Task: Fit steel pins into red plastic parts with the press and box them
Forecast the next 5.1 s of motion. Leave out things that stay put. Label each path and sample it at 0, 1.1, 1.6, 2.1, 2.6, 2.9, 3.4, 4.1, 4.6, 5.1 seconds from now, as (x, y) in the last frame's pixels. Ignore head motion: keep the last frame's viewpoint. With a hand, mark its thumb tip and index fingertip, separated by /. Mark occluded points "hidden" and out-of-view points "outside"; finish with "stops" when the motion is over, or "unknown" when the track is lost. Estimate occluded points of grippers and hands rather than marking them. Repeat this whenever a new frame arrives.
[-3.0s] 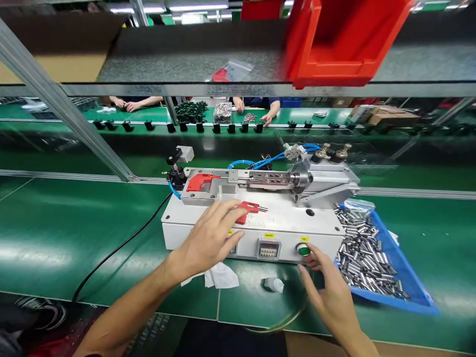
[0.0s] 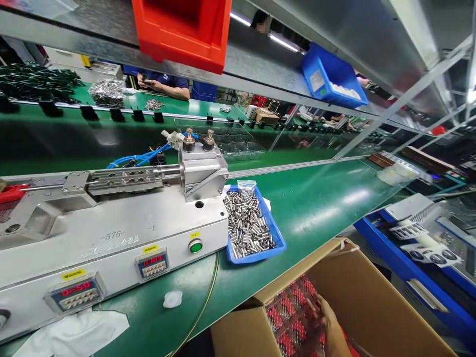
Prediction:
red plastic part: hidden (196, 328) (133, 345) outside (92, 334) (90, 335) (92, 331) (92, 329) (90, 331) (84, 336)
white glue bottle: (173, 298) (173, 298) (173, 298) (154, 307) (172, 283) (156, 300) (154, 302) (158, 299) (153, 303) (153, 303)

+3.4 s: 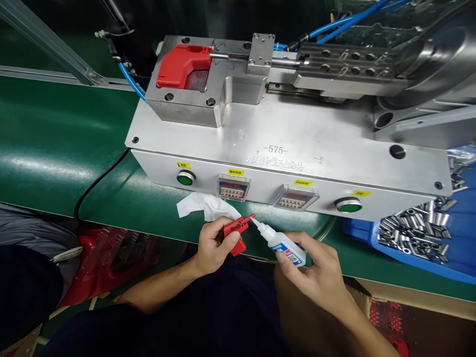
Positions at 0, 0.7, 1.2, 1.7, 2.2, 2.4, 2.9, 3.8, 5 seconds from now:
red plastic part: (236, 233) (237, 233) (237, 234) (235, 236) (236, 237) (236, 237) (234, 242) stops
white glue bottle: (283, 246) (287, 247) (281, 246) (279, 245) (288, 237) (280, 233) stops
steel pin: hidden hidden hidden hidden hidden hidden hidden (407, 220) outside
right hand: (280, 243)/(280, 243) (281, 246)/(279, 244) (278, 245)/(277, 243) (278, 243)/(277, 241) (283, 237)/(278, 228) (282, 233)/(273, 225) (294, 249)/(282, 224) (407, 226)/(400, 215) outside

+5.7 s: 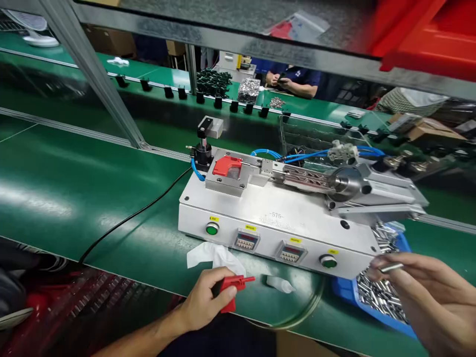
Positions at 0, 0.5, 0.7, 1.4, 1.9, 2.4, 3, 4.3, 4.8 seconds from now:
red plastic part: (225, 165) (225, 165) (225, 165) (225, 165) (225, 165) (227, 164) (264, 211) (286, 216) (286, 216)
red plastic part: (231, 290) (213, 274) (214, 274) (215, 270) (214, 269) (215, 268) (212, 268) (241, 161) (240, 166)
steel pin: (392, 268) (299, 205) (294, 204) (249, 159) (247, 160) hidden hidden hidden hidden
left hand: (236, 283)/(236, 288) (216, 268)/(219, 271) (216, 268)/(219, 272) (219, 265)/(218, 271) (219, 265)/(218, 272) (219, 264)/(217, 272) (216, 264)/(219, 266) (235, 161)/(235, 157) (232, 168)/(228, 173)
right hand: (381, 263)/(388, 260) (298, 204)/(298, 197) (293, 202)/(293, 195) (257, 159)/(251, 160) (254, 162)/(246, 164) (237, 160)/(234, 165) (276, 208)/(272, 208) unknown

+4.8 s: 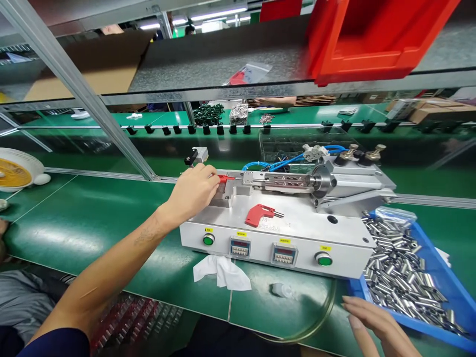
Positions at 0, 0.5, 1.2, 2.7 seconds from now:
red plastic part: (258, 214) (258, 214) (258, 214) (262, 281)
left hand: (215, 183)/(214, 187) (214, 187)/(214, 192) (201, 249)/(209, 244) (262, 276)/(277, 271)

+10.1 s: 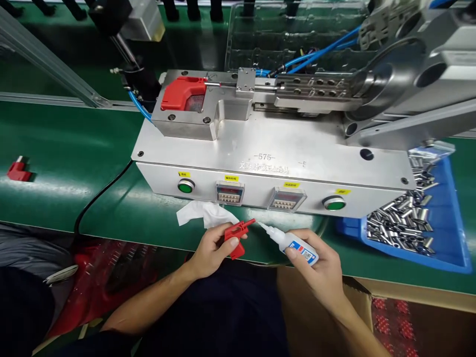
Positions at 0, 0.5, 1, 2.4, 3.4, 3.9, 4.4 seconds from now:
red plastic part: (237, 237) (236, 238) (236, 238) (237, 239) (251, 254) (256, 256) (255, 255)
white glue bottle: (295, 246) (289, 246) (287, 247) (287, 247) (314, 249) (311, 253) (309, 253)
left hand: (238, 236)/(245, 238) (238, 237)/(245, 238) (239, 238)/(246, 239) (239, 239)/(246, 238) (254, 254)/(264, 250) (261, 259)/(267, 251) (259, 259)/(267, 249)
right hand: (283, 240)/(284, 245) (276, 239)/(277, 243) (275, 241)/(276, 244) (276, 241)/(277, 243) (306, 245)/(298, 239) (299, 246)/(295, 244) (296, 244)/(297, 249)

